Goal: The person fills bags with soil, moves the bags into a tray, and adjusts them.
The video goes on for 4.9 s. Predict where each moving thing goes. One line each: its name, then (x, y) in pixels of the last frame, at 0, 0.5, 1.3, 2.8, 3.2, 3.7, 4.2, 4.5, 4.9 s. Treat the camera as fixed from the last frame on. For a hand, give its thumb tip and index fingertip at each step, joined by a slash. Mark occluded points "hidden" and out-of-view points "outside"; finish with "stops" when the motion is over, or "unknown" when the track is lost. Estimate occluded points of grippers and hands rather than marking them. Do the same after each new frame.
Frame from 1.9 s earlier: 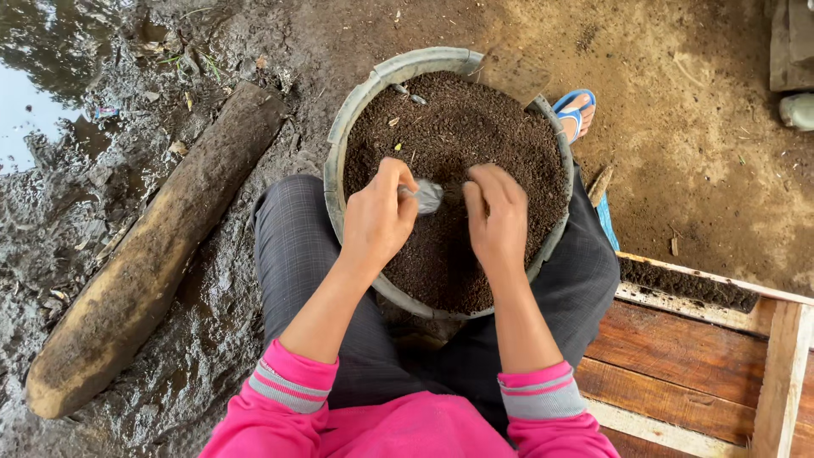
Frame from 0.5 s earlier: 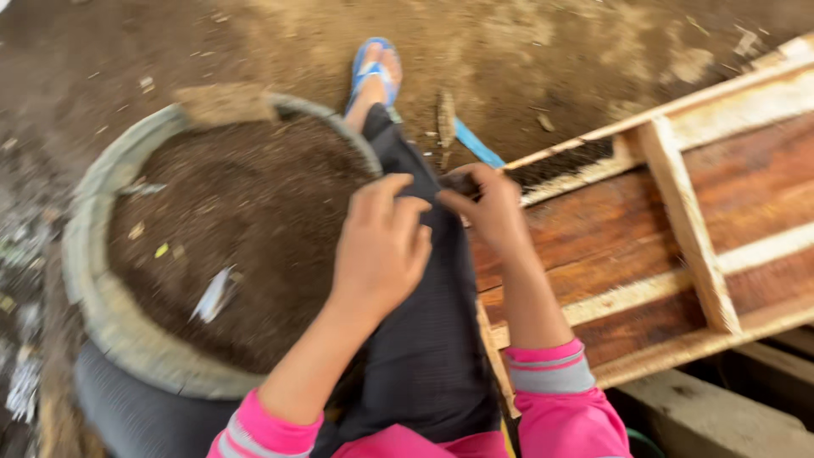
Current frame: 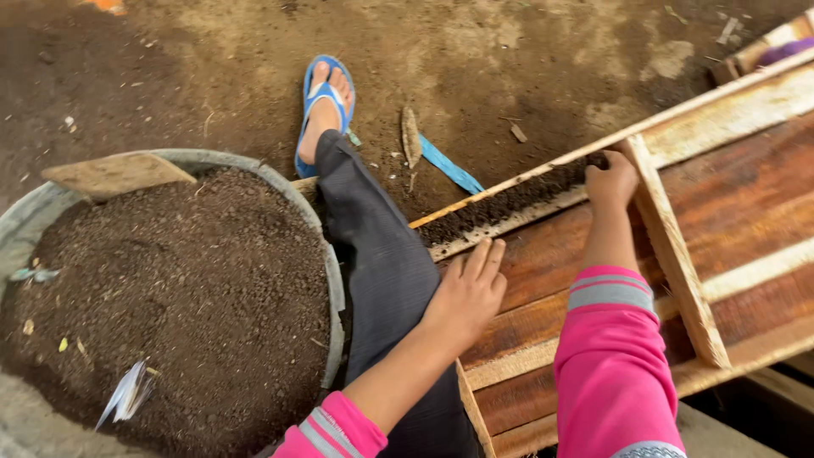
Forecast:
small clear plastic soil bag: hidden hidden (139, 365) (199, 321) (204, 348) (582, 192) (609, 162) hidden hidden
left hand: (493, 287)/(495, 280) (469, 323)/(480, 299) (119, 362)/(114, 365) (188, 343)/(195, 321) (180, 358)/(186, 330) (491, 289)/(497, 263) (491, 297)/(506, 268) (535, 276)/(538, 238) (138, 375)/(92, 355)
right hand: (592, 168)/(600, 156) (588, 161)/(612, 141) (170, 335)/(177, 307) (163, 281)/(163, 308) (204, 379)/(172, 338) (567, 207)/(580, 196) (617, 171)/(616, 149) (611, 161)/(622, 147) (200, 327)/(175, 301)

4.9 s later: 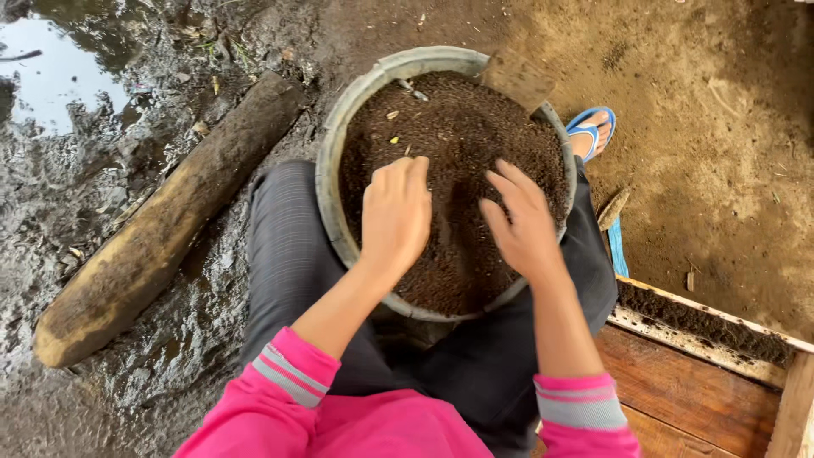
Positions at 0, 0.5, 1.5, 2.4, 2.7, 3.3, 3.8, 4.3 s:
small clear plastic soil bag: hidden (412, 195) (478, 187) (463, 214) (679, 281) (798, 363) hidden hidden
left hand: (423, 193)/(423, 159) (404, 199)/(409, 200) (462, 185)/(470, 176) (443, 184)/(448, 171) (611, 286)/(638, 261) (610, 371)/(633, 364) (675, 370)/(722, 364) (416, 203)/(408, 204)
right hand: (487, 199)/(489, 172) (460, 207)/(455, 195) (513, 191)/(508, 190) (450, 226)/(461, 202) (661, 283)/(688, 279) (790, 365)/(796, 360) (773, 310)/(794, 300) (448, 187)/(446, 184)

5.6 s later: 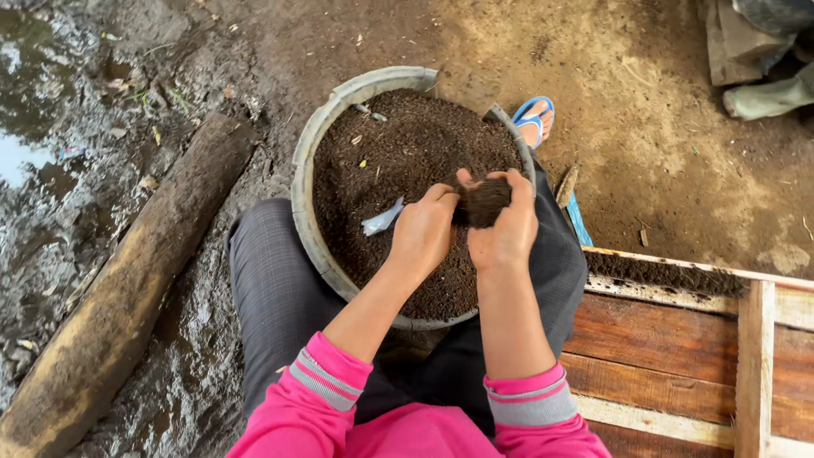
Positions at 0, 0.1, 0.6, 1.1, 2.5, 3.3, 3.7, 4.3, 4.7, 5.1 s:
small clear plastic soil bag: (459, 210) (456, 210) (446, 223) (711, 300) hidden hidden hidden hidden hidden hidden
small clear plastic soil bag: hidden hidden hidden hidden hidden (386, 213) (385, 220) (457, 209) (459, 213) (453, 220)
left hand: (446, 214)/(455, 200) (440, 220)/(447, 205) (409, 185)/(408, 176) (636, 310)/(642, 300) (522, 261)/(526, 252) (386, 216)/(382, 213) (373, 218)/(374, 207) (449, 212)/(455, 202) (444, 226)/(456, 214) (434, 223)/(444, 221)
right hand: (508, 178)/(495, 182) (491, 174)/(475, 182) (437, 234)/(438, 214) (699, 301)/(723, 299) (495, 193)/(488, 177) (409, 217)/(409, 209) (417, 205)/(414, 202) (513, 164)/(503, 169) (453, 217)/(460, 207) (465, 228)/(470, 227)

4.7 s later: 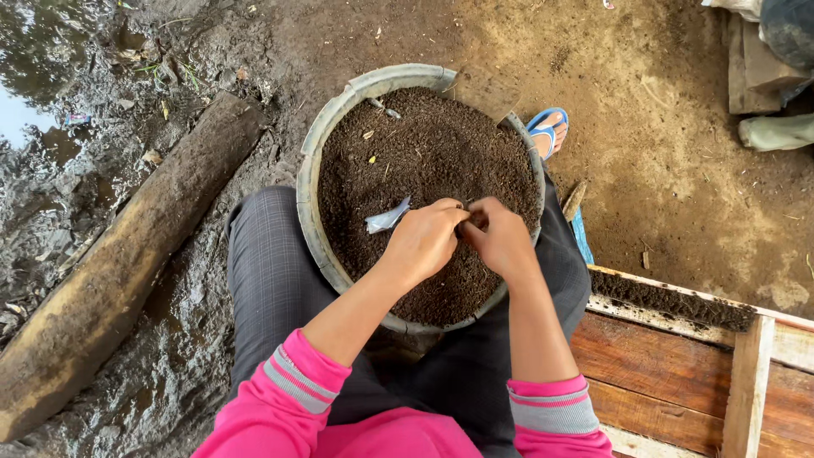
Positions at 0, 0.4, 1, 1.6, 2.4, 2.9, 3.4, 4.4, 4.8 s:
small clear plastic soil bag: (467, 219) (460, 224) (457, 222) (674, 310) (754, 337) (748, 333) hidden hidden hidden
small clear plastic soil bag: hidden hidden hidden hidden hidden hidden hidden (415, 212) (455, 201)
left hand: (451, 230)/(465, 219) (441, 226)/(451, 224) (450, 231)/(458, 215) (634, 284)/(637, 281) (605, 358)/(626, 352) (621, 360)/(633, 355) (427, 222)/(421, 188) (391, 209)/(387, 200) (440, 207)/(446, 200)
right hand: (461, 222)/(469, 213) (471, 234)/(476, 233) (489, 227)/(493, 175) (661, 308)/(687, 305) (754, 351)/(768, 343) (755, 353)/(756, 334) (449, 212)/(445, 189) (456, 198)/(465, 188) (495, 195)/(479, 196)

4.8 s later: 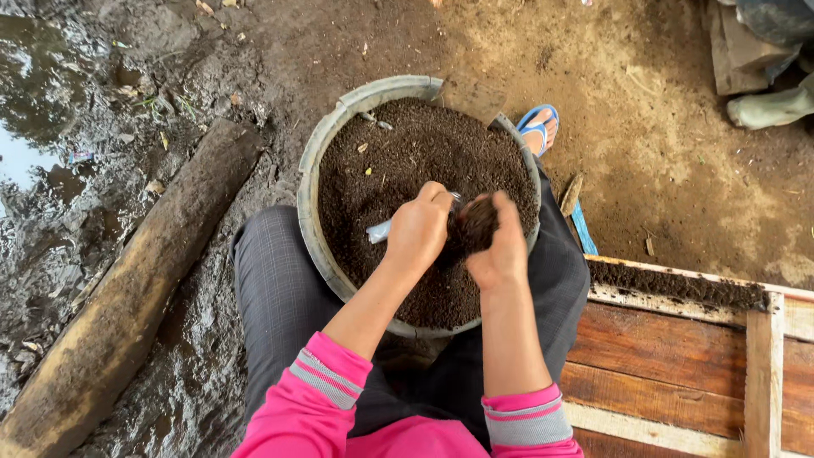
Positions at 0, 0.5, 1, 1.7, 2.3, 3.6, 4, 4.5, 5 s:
small clear plastic soil bag: (454, 204) (460, 224) (586, 257) (558, 281) (564, 287) hidden hidden hidden hidden
left hand: (440, 210)/(445, 203) (451, 233)/(457, 218) (546, 257)/(552, 240) (612, 329)/(621, 321) (606, 319)/(622, 307) (643, 301)/(651, 295) (649, 301)/(656, 295) (625, 308)/(635, 295) (623, 299)/(638, 289)
right hand: (492, 193)/(477, 196) (491, 227)/(483, 169) (572, 254)/(583, 245) (549, 291)/(549, 285) (572, 288)/(590, 286) (694, 280)/(703, 306) (699, 278)/(718, 306) (730, 288)/(749, 316) (755, 317)/(749, 319)

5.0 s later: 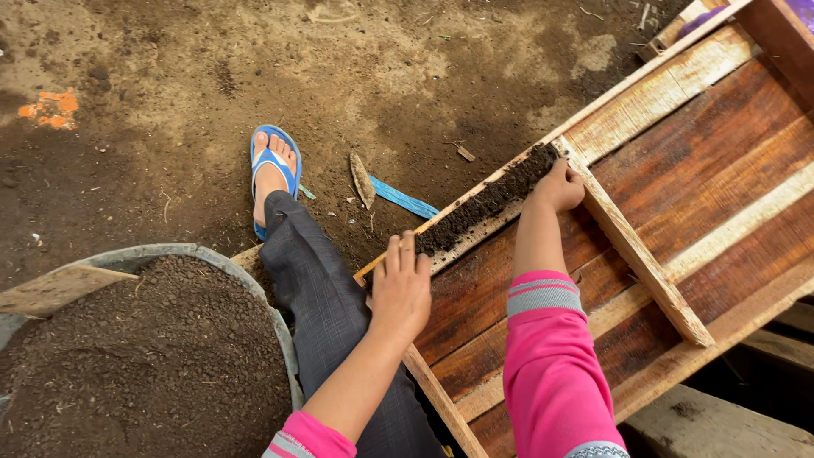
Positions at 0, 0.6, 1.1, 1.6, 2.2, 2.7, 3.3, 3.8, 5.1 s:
small clear plastic soil bag: hidden hidden hidden hidden outside outside (124, 387) (144, 435) hidden
left hand: (413, 287)/(422, 260) (442, 247)/(471, 226) (457, 246)/(470, 235) outside outside outside (138, 419)/(138, 397) (119, 440)/(117, 417) (392, 296)/(397, 271)
right hand: (560, 162)/(558, 168) (549, 163)/(547, 155) (555, 177)/(556, 174) (350, 193)/(331, 158) outside (102, 418)/(109, 397) (120, 355)/(115, 383) outside/(131, 431) (523, 154)/(527, 145)

